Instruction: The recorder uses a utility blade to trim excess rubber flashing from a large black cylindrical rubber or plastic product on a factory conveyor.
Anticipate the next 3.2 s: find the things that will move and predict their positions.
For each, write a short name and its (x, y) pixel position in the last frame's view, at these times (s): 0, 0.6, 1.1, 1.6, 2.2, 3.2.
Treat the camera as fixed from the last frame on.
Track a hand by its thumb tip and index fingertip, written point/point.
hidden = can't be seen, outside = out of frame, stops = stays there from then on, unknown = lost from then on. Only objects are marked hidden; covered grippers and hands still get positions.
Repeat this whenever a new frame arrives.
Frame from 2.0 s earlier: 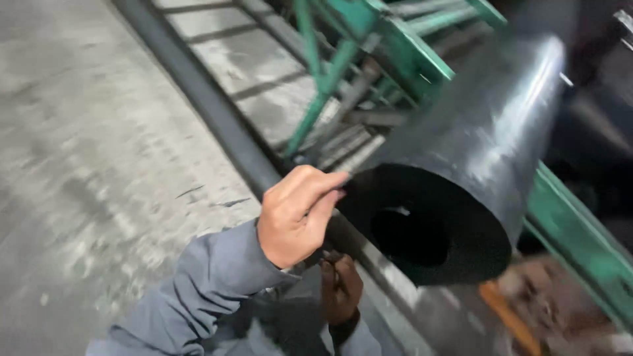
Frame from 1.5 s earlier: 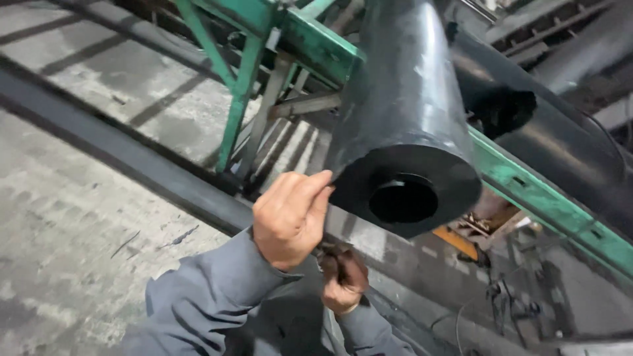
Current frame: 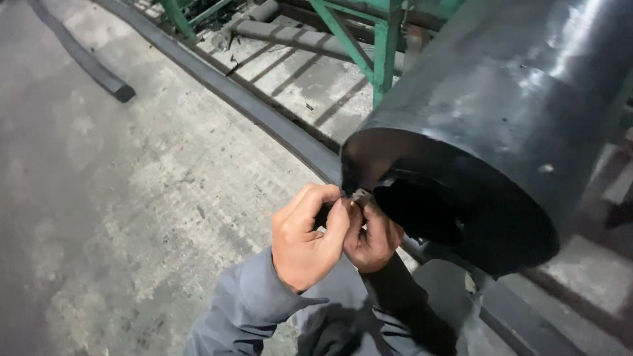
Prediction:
thin black rubber flashing strip: (345, 192) (346, 196) (352, 198) (355, 202) (355, 201) (361, 203)
left hand: (341, 202)/(339, 196) (354, 201)/(348, 196) (351, 207)/(349, 199) (353, 213)/(352, 208) (354, 213)/(354, 210) (359, 212)/(356, 205)
right hand: (357, 202)/(361, 199) (355, 205)/(361, 194) (357, 211)/(363, 203) (352, 212)/(361, 203) (350, 213)/(362, 205) (355, 212)/(366, 203)

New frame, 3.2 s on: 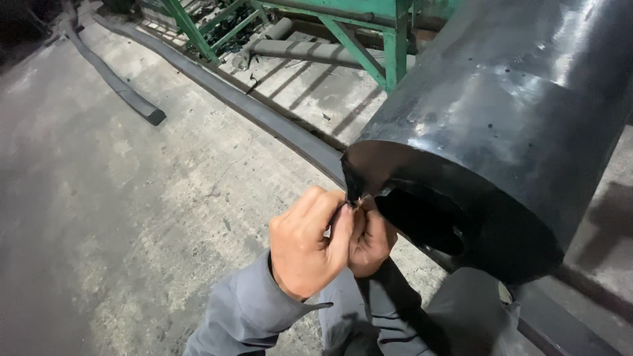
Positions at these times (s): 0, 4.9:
thin black rubber flashing strip: (350, 200) (357, 182)

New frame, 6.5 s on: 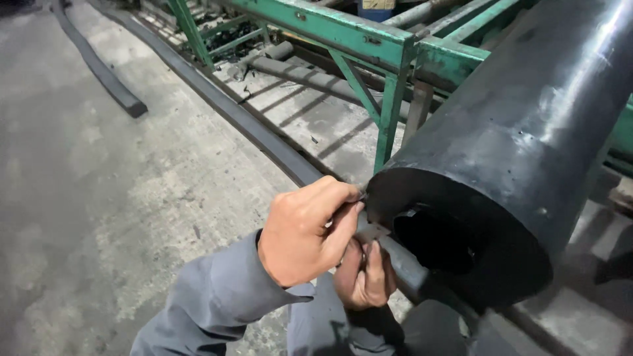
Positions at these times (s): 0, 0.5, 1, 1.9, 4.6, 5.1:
metal utility blade: (369, 234) (378, 201) (382, 196) (356, 174) hidden hidden
thin black rubber flashing strip: (362, 197) (368, 197) (372, 195) (336, 244) hidden hidden
left hand: (355, 207)/(355, 199) (367, 212)/(360, 208) (375, 210)/(366, 211) (322, 270)/(334, 237) (374, 340)/(372, 335) (318, 257)/(328, 246)
right hand: (355, 239)/(374, 240) (351, 225)/(375, 217) (337, 217)/(360, 207) (292, 190)/(311, 176) unknown

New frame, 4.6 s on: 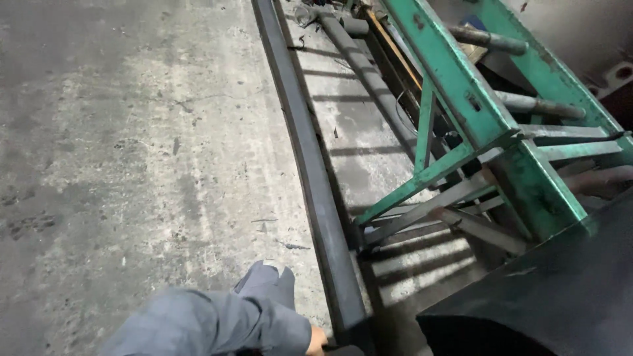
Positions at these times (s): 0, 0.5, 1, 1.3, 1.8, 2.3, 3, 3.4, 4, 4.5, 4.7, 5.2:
left hand: outside/(326, 348) (323, 258)/(336, 252) (433, 200)/(442, 192) outside outside outside outside outside outside outside outside outside

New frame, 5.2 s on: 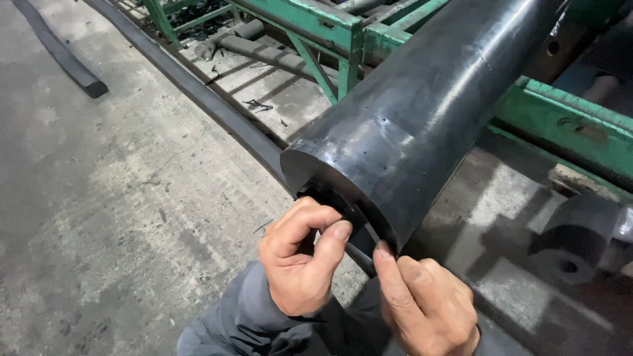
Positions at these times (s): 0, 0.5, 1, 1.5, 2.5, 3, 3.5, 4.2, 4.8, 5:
metal utility blade: (368, 226) (368, 231) (376, 234) (378, 233) (377, 231) (369, 221) (389, 226) (368, 208) (368, 207) (359, 206)
left hand: (343, 225)/(341, 221) (343, 226)/(342, 222) (347, 225)/(346, 222) (347, 222)/(346, 221) (343, 234)/(340, 234) (338, 242)/(335, 239) (338, 252)/(334, 242) (338, 258)/(331, 247) (310, 236)/(310, 211) (315, 235)/(315, 208)
right hand: (394, 260)/(383, 246) (388, 259)/(381, 250) (395, 264)/(387, 252) (398, 265)/(394, 254) (386, 260)/(385, 254) (378, 265)/(376, 245) (398, 262)/(397, 251) (388, 259)/(375, 235) (389, 252)/(375, 235) (383, 251)/(370, 235)

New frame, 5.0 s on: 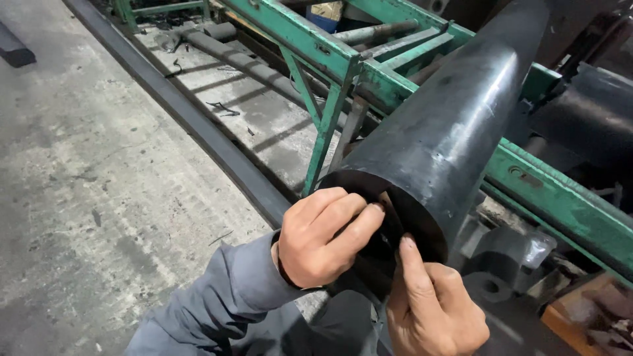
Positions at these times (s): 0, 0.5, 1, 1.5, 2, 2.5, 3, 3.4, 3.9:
metal utility blade: (393, 215) (395, 222) (387, 210) (388, 209) (405, 218) (387, 213) (392, 232) (400, 227) (403, 239)
left hand: (365, 234)/(379, 206) (360, 228)/(371, 207) (364, 230)/(373, 210) (368, 223)/(363, 203) (371, 221)/(368, 207) (374, 220)/(372, 208) (380, 230)/(375, 212) (349, 233)/(369, 212) (347, 237)/(365, 215)
right hand: (408, 258)/(407, 240) (413, 266)/(409, 246) (416, 273)/(399, 234) (416, 272)/(400, 233) (432, 273)/(421, 244) (425, 276)/(405, 234) (431, 287)/(407, 242) (451, 293)/(422, 243) (457, 303)/(422, 251)

